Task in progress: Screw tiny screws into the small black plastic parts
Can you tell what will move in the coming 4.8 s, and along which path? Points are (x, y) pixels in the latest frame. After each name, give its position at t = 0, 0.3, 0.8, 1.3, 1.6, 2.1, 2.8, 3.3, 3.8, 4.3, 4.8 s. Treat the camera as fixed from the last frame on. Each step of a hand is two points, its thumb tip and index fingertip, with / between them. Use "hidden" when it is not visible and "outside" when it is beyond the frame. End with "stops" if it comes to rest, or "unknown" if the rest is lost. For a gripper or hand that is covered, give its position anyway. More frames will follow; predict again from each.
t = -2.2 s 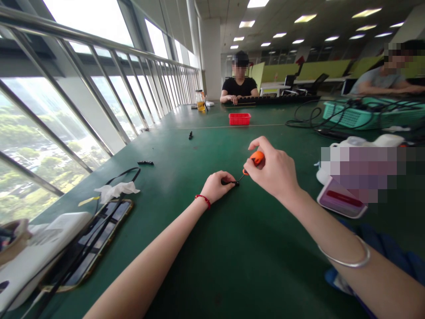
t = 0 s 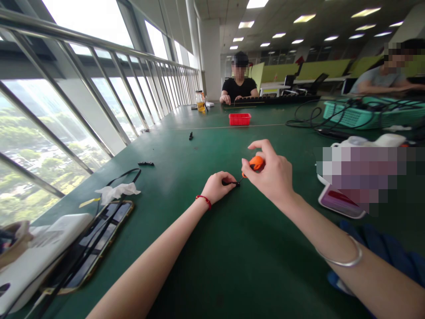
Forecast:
orange-handled screwdriver: (252, 166) (254, 168) (253, 166) (250, 163) (253, 167) (251, 162) (260, 157) (246, 180) (246, 180) (250, 177) (251, 179)
right hand: (246, 161)/(250, 151) (243, 162)/(249, 154) (244, 162)/(247, 158) (243, 165)/(248, 154) (245, 163)/(249, 155) (243, 165)/(250, 150) (251, 159)/(252, 160) (242, 187)/(240, 184) (244, 187)/(241, 183) (249, 186)/(245, 182) (249, 187)/(246, 184)

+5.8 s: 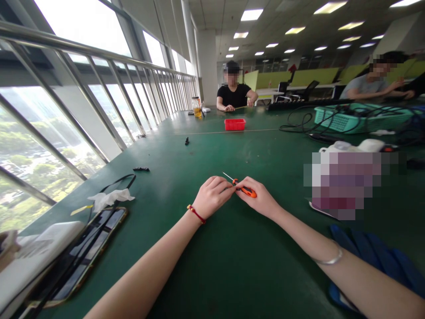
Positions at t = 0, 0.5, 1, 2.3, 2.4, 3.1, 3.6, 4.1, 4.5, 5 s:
orange-handled screwdriver: (241, 186) (243, 183) (244, 182) (253, 178) stops
small black plastic part: (236, 188) (236, 185) (232, 187) (158, 192) (154, 196) (152, 196) (153, 196) (154, 197) (155, 197) (162, 194)
left hand: (234, 192)/(236, 189) (232, 189)/(237, 185) (234, 190)/(234, 184) (165, 194)/(163, 196) (158, 196)/(155, 199) (155, 194)/(149, 201) (156, 195)/(149, 202) (157, 195)/(150, 202) (156, 196)/(152, 201) (164, 193)/(161, 195)
right hand: (237, 192)/(235, 191) (239, 188)/(236, 186) (240, 189)/(236, 187) (249, 182)/(246, 181) stops

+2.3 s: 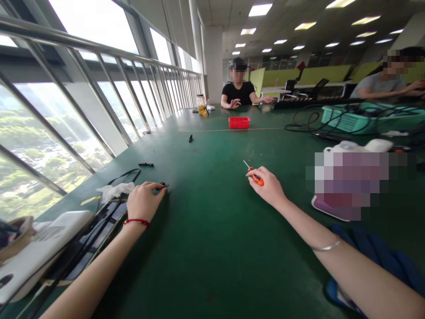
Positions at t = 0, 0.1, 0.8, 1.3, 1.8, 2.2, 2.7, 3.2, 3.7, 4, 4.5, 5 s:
orange-handled screwdriver: (254, 175) (255, 176) (254, 176) (254, 176) (253, 176) (253, 177) (254, 177) (253, 177) (253, 178) (253, 178) (254, 170) (251, 165)
small black plastic part: (161, 186) (158, 189) (156, 189) (157, 190) (158, 190) (159, 191) (165, 188) (165, 188) (165, 188) (161, 188) (218, 187) (228, 185)
left hand: (168, 188)/(166, 190) (162, 189)/(159, 192) (159, 187)/(153, 194) (159, 188)/(153, 195) (161, 189)/(153, 195) (160, 189)/(156, 194) (167, 187)/(164, 189) (166, 187)/(163, 190) (167, 187)/(163, 191) (162, 188)/(160, 191) (220, 189)/(222, 188) (232, 188)/(232, 186)
right hand: (250, 179)/(247, 178) (251, 180)/(247, 179) (250, 180)/(247, 179) (250, 180)/(247, 180) (250, 181)/(247, 180) (250, 181)/(247, 180) (250, 181)/(247, 180) (250, 182)/(247, 181) (250, 182)/(246, 181) (250, 182)/(246, 181) (253, 169)/(250, 170) (247, 152)/(250, 165)

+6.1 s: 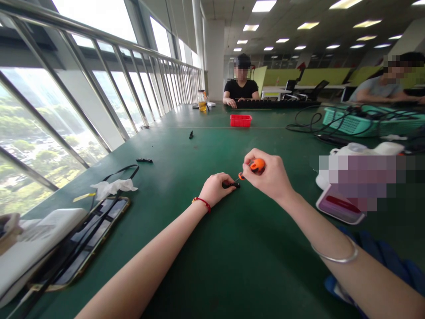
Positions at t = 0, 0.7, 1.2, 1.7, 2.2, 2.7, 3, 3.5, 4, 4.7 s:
orange-handled screwdriver: (250, 169) (248, 169) (250, 169) (251, 171) (250, 172) (250, 172) (249, 173) (246, 172) (242, 176) (244, 198)
right hand: (245, 167)/(248, 168) (246, 166)/(249, 168) (247, 164)/(251, 167) (248, 163)/(251, 170) (246, 165)/(250, 171) (247, 165)/(250, 172) (246, 165)/(249, 172) (237, 164)/(243, 170) (236, 170)/(242, 173) (239, 200)/(243, 195)

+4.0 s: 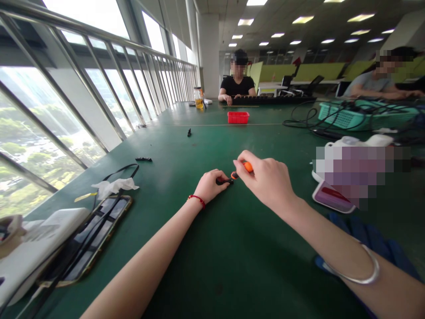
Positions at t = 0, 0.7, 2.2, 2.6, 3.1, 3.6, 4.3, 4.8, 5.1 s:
orange-handled screwdriver: (242, 170) (244, 191) (243, 202) (244, 201) (236, 192) (262, 183) (260, 187) (258, 189) (258, 194)
right hand: (237, 165)/(242, 167) (240, 193)/(244, 188) (238, 200)/(240, 192) (238, 196)/(240, 192) (233, 195)/(232, 189) (267, 182)/(264, 183) (264, 186)/(264, 185) (256, 192)/(265, 181) (254, 191)/(260, 184)

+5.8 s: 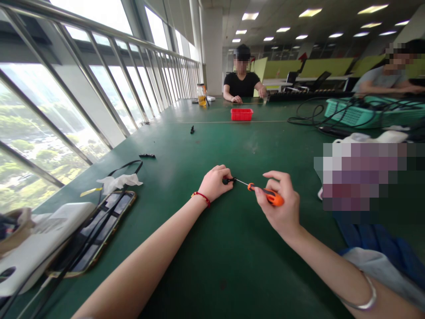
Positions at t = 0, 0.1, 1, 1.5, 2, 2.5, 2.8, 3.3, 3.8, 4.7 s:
right hand: (255, 190)/(262, 180) (255, 191)/(260, 183) (256, 192)/(265, 178) (255, 193)/(264, 177) (255, 192)/(260, 180) (256, 191)/(261, 180) (254, 192)/(259, 181) (255, 192)/(260, 179) (252, 195)/(257, 180) (255, 193)/(255, 191)

